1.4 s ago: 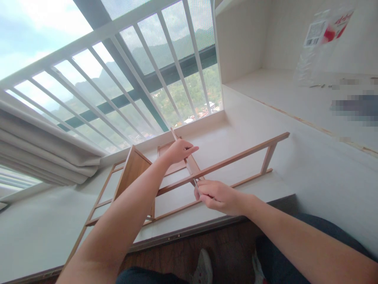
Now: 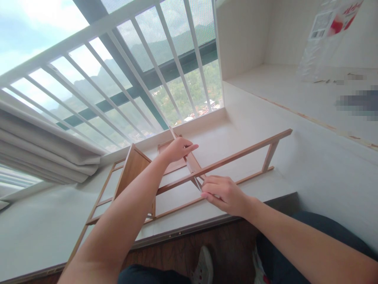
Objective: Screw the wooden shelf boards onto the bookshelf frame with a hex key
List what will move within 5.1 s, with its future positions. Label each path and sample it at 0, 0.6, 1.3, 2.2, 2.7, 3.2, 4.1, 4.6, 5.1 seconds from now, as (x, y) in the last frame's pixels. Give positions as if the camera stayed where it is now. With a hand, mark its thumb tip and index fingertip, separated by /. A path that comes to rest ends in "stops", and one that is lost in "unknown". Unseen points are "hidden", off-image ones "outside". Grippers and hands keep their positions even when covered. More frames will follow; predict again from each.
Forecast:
left hand: (198, 146)/(186, 155) (198, 146)/(185, 154) (199, 145)/(186, 155) (200, 146)/(186, 153) (199, 145)/(185, 153) (199, 146)/(185, 153) (198, 148)/(186, 156) (199, 155)/(186, 160) (199, 153)/(187, 158)
right hand: (203, 195)/(207, 201) (203, 196)/(203, 200) (202, 197)/(198, 200) (202, 195)/(204, 198) (204, 193)/(212, 199) (197, 193)/(193, 204) (202, 197)/(201, 191) (205, 195)/(199, 189) (198, 195)/(196, 187)

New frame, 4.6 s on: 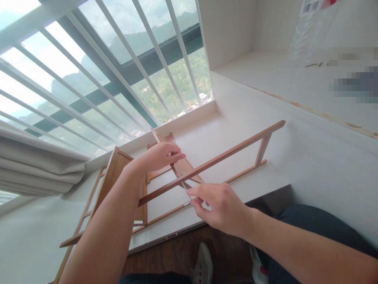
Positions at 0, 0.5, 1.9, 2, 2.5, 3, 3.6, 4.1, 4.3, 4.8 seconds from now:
right hand: (194, 203)/(187, 197) (185, 204)/(182, 195) (190, 197)/(192, 196) (190, 197)/(192, 196) (189, 199)/(193, 197) (186, 192)/(189, 191) (186, 199)/(195, 206) (183, 195)/(181, 208) (184, 197)/(179, 206) (182, 200)/(188, 195)

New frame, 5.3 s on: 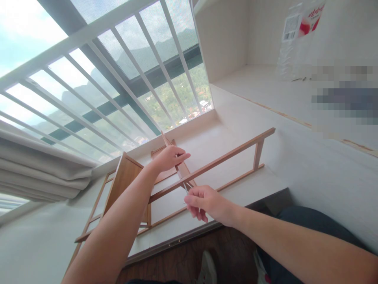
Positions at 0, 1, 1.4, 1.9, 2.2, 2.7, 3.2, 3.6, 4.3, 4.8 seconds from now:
small metal hex key: (187, 189) (187, 190) (185, 201) (187, 189) (187, 189) (188, 189) (188, 188) (189, 190) stops
right hand: (183, 200)/(190, 208) (186, 206)/(187, 202) (186, 215)/(187, 215) (187, 206)/(186, 205) (189, 203)/(185, 203) (186, 201)/(190, 202) (187, 202)/(191, 203) (187, 201)/(199, 198) (191, 197)/(199, 207) (191, 195)/(191, 209)

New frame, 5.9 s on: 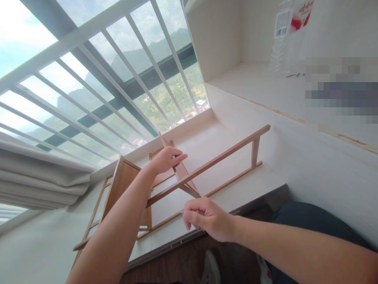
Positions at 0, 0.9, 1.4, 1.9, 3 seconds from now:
small metal hex key: (182, 211) (184, 196) (197, 212) hidden hidden
right hand: (184, 216)/(190, 229) (187, 209)/(186, 215) (188, 217)/(194, 220) (196, 244)/(202, 242) (195, 186)/(207, 195)

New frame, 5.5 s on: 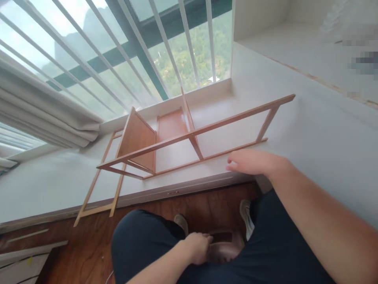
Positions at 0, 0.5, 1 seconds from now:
brown plastic stool: hidden (220, 235) (226, 257)
right hand: (228, 167)/(232, 168) (221, 164)/(228, 164) (233, 181)/(227, 165)

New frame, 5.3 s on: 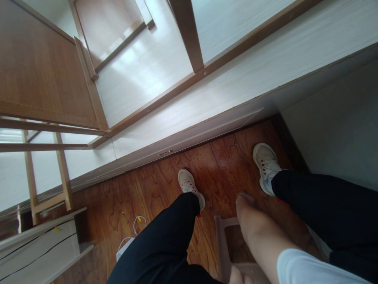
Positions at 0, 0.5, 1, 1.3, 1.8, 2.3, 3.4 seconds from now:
left hand: (223, 203)/(222, 206) (248, 247)/(241, 252) (204, 177)/(210, 167) unknown

